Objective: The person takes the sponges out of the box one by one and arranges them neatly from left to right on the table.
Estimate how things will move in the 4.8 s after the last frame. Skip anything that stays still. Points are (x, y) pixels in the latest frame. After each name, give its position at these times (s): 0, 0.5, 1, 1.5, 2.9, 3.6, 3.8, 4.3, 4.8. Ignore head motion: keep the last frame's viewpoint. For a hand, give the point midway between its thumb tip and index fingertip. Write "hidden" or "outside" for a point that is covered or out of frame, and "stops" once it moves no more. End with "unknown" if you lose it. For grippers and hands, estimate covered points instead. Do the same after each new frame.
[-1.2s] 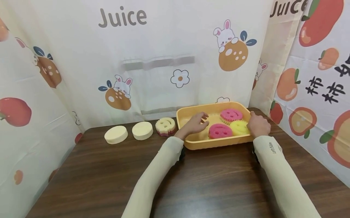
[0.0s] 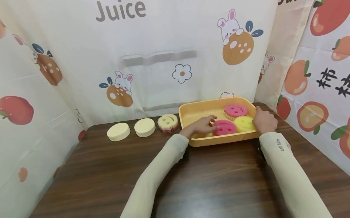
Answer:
pink smiley sponge: (224, 128) (224, 128) (224, 128) (223, 128) (222, 127) (221, 124) (220, 124) (217, 122) (213, 120)
left hand: (219, 123) (220, 125) (220, 126) (220, 127) (219, 124) (218, 120) (216, 119) (213, 116) (210, 114)

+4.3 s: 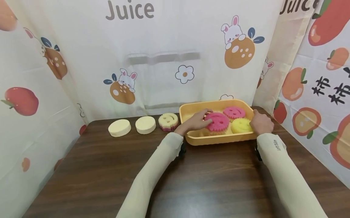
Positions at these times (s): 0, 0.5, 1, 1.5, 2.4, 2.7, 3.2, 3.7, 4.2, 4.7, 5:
pink smiley sponge: (217, 122) (213, 120) (207, 119) (201, 116) (191, 114) (187, 114) (177, 113) (171, 117) (162, 120) (156, 123) (152, 124)
left hand: (214, 117) (210, 115) (204, 113) (198, 111) (187, 109) (183, 108) (173, 108) (167, 112) (158, 114) (152, 115) (149, 117)

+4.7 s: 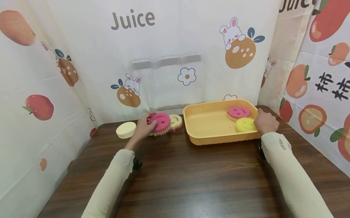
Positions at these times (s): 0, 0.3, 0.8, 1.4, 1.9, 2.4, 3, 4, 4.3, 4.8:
pink smiley sponge: (160, 124) (156, 125) (149, 129) (141, 134) (136, 137) (131, 140) (127, 143) stops
left hand: (156, 117) (153, 118) (145, 122) (137, 128) (131, 132) (125, 134) (121, 137) (120, 138) stops

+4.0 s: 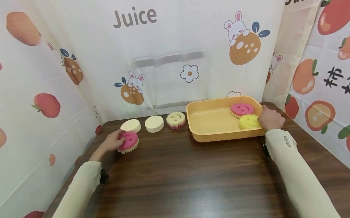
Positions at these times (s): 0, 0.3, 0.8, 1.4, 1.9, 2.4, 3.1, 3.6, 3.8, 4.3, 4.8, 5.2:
left hand: (124, 136) (124, 136) (122, 134) (127, 129) (134, 124) (143, 118) (157, 112) (167, 109) (169, 108) (178, 106) (186, 102) (191, 100)

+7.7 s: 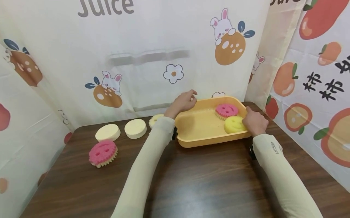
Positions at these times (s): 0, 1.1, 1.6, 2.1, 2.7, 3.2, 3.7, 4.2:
left hand: (197, 96) (208, 97) (211, 99) (212, 101) (215, 103) (217, 103) (219, 104) (220, 109)

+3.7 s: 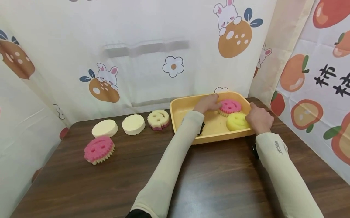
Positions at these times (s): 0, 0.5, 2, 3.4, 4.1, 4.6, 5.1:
left hand: (221, 100) (223, 105) (227, 105) (228, 103) (227, 100) stops

